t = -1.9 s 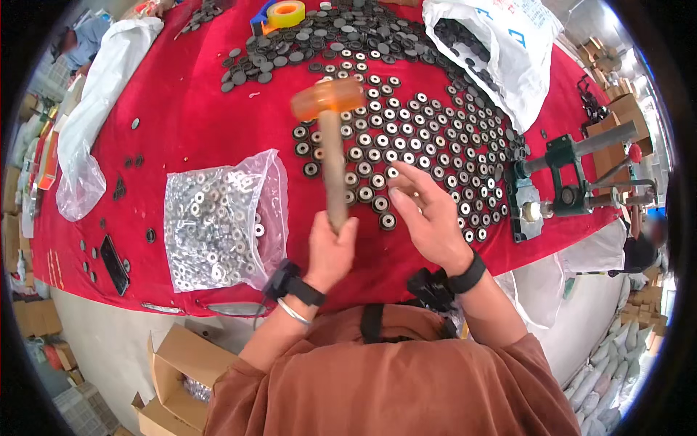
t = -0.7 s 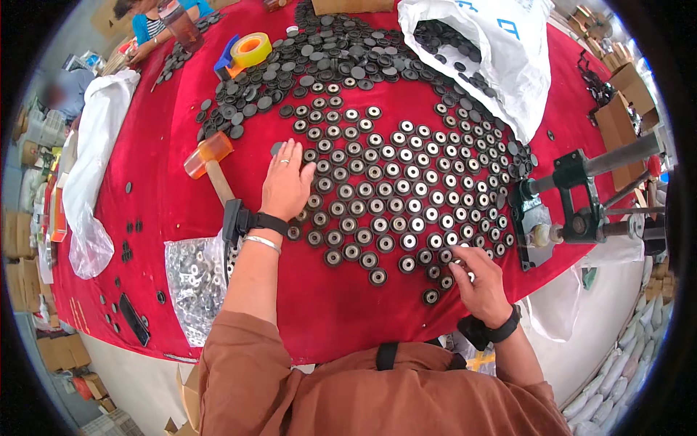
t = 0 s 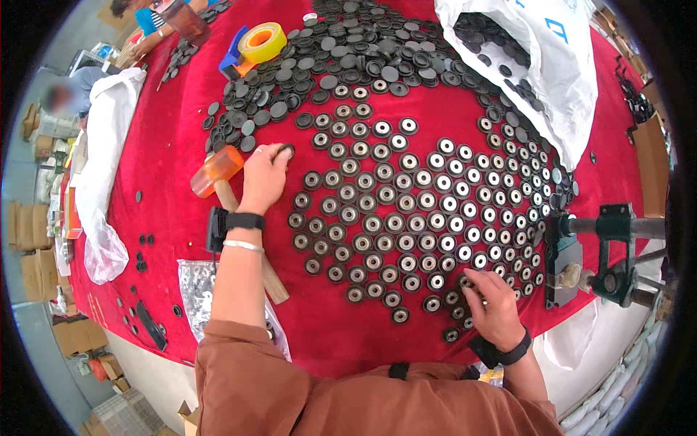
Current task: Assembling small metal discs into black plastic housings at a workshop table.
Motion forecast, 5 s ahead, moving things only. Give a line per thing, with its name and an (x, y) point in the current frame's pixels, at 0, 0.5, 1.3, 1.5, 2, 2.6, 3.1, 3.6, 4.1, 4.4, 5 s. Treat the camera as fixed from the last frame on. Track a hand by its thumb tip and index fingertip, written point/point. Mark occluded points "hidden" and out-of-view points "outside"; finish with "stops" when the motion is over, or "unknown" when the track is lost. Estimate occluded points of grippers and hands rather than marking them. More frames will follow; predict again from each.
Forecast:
left hand: (288, 151)/(287, 146) (332, 128)/(321, 104) (372, 208)/(369, 170) (372, 210)/(363, 173) (366, 115)/(363, 99) (386, 97)/(375, 80) (410, 151)/(416, 128) (395, 207)/(399, 177) (343, 215)/(338, 186) (379, 341)/(377, 291) (421, 345)/(432, 311)
right hand: (467, 294)/(469, 275) (469, 290)/(472, 271) (466, 289)/(469, 270) (470, 288)/(474, 269) (483, 286)/(488, 267) (481, 285)/(486, 265) (482, 287)/(489, 267) (482, 308)/(487, 289) (478, 333)/(483, 317) (475, 349)/(483, 343) (500, 316)/(513, 305)

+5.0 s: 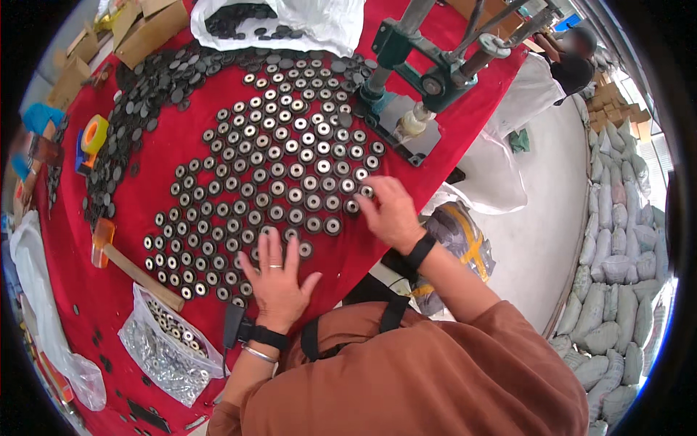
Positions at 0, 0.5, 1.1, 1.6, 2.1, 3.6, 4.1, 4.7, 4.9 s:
round black plastic housing: hidden hidden hidden hidden hidden (291, 66) (397, 176) (397, 167) hidden
left hand: (315, 276)/(291, 238) (342, 248)/(337, 217) (332, 247)/(318, 215) (275, 92)/(257, 74) (271, 119)/(256, 94) (168, 171)/(156, 156) (155, 172)/(142, 162) (150, 170)/(139, 159) (148, 173)/(142, 159)
right hand: (360, 200)/(366, 184) (336, 186)/(345, 145) (330, 175)/(335, 134) (290, 90)/(300, 68) (285, 109)/(290, 83) (292, 72)/(297, 62) (393, 183)/(389, 171) (396, 176)/(398, 155) (370, 161)/(373, 144)

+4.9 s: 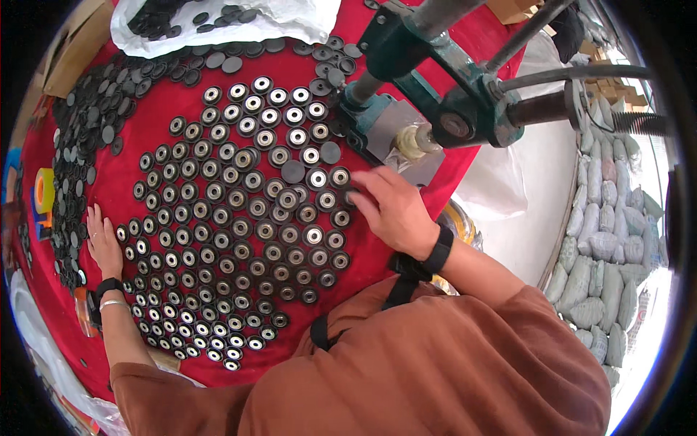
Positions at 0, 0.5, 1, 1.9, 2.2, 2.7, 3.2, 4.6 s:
green hand press: (446, 89) (446, 89) (446, 89) (446, 89) (446, 89) (446, 89) (446, 89) (422, 97)
round black plastic housing: (330, 153) (337, 140) (330, 149) (369, 199) (357, 232) hidden hidden hidden
left hand: (105, 221)/(95, 204) (106, 221)/(95, 203) (106, 219)/(95, 202) (105, 219)/(94, 203) (104, 219)/(94, 202) (106, 222)/(95, 206) (105, 222)/(95, 205) (418, 193)/(418, 194)
right hand: (354, 203)/(357, 179) (349, 158)/(342, 142) (333, 158)/(334, 139) (365, 207)/(363, 194) (362, 227)/(367, 208) (324, 183)/(324, 171) (357, 149)/(365, 152) (400, 53)/(392, 46)

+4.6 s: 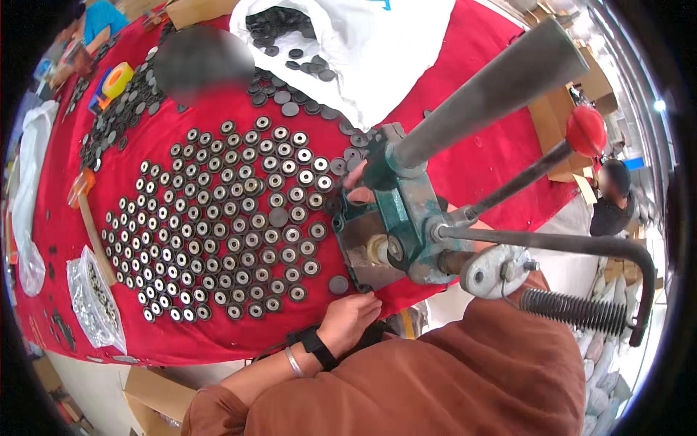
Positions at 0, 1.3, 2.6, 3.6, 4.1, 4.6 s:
green hand press: (408, 216) (502, 182) (487, 165) stops
left hand: (370, 293)/(373, 295) (360, 297)/(367, 281) (178, 345)/(163, 332) (167, 327)/(160, 329) (174, 333)/(163, 332) (176, 336)/(166, 335)
right hand: (418, 170)/(417, 161) (503, 222)/(508, 215) (374, 163)/(380, 158) (313, 100)/(317, 97) (229, 66)/(236, 63) (205, 82)/(207, 79)

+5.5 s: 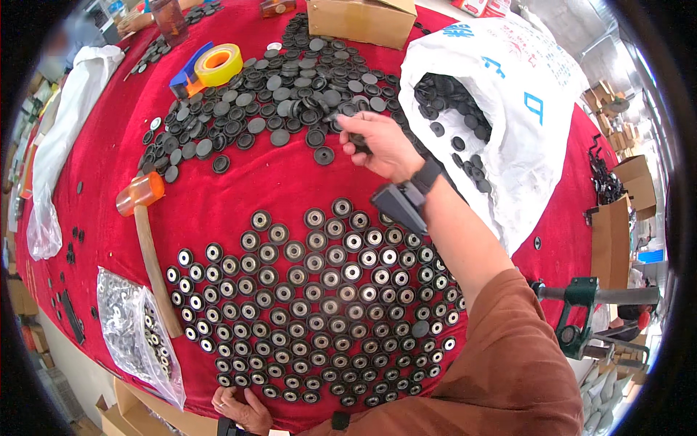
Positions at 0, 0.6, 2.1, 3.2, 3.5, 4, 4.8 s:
handful of black plastic caps: (358, 142) hidden (338, 130) (343, 131) (328, 157) (341, 113) (344, 107)
right hand: (343, 117)/(343, 128) (323, 132)/(330, 127) (318, 107)/(327, 109) (328, 140)/(335, 134) (319, 163)/(331, 152) (345, 117)/(350, 114) (339, 115)/(351, 104)

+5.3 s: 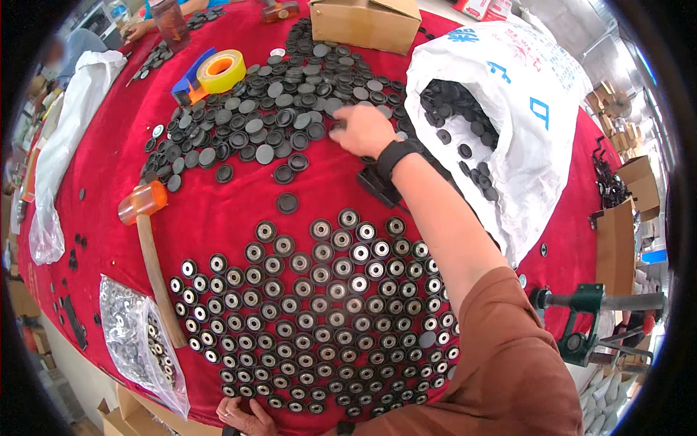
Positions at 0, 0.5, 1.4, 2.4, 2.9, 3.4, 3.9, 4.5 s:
white woven sack of black caps: (495, 118) (495, 118) (495, 118) (516, 116) (498, 122) stops
handful of black plastic caps: (339, 124) (301, 214) (325, 301) (323, 335) (324, 343) (320, 347) (315, 344) (327, 349)
left hand: (253, 399)/(236, 397) (246, 328)/(282, 313) (301, 275)/(323, 262) (298, 304)/(320, 305) (298, 311)/(321, 314) (296, 318)/(318, 317) (293, 317)/(316, 316) (304, 320)/(328, 316)
right hand: (339, 129)/(343, 120) (306, 230)/(307, 208) (354, 262)/(349, 232) (471, 146)/(472, 145) (345, 111)/(346, 103) (339, 124)/(337, 112) (327, 127)/(325, 118) (310, 139)/(314, 145)

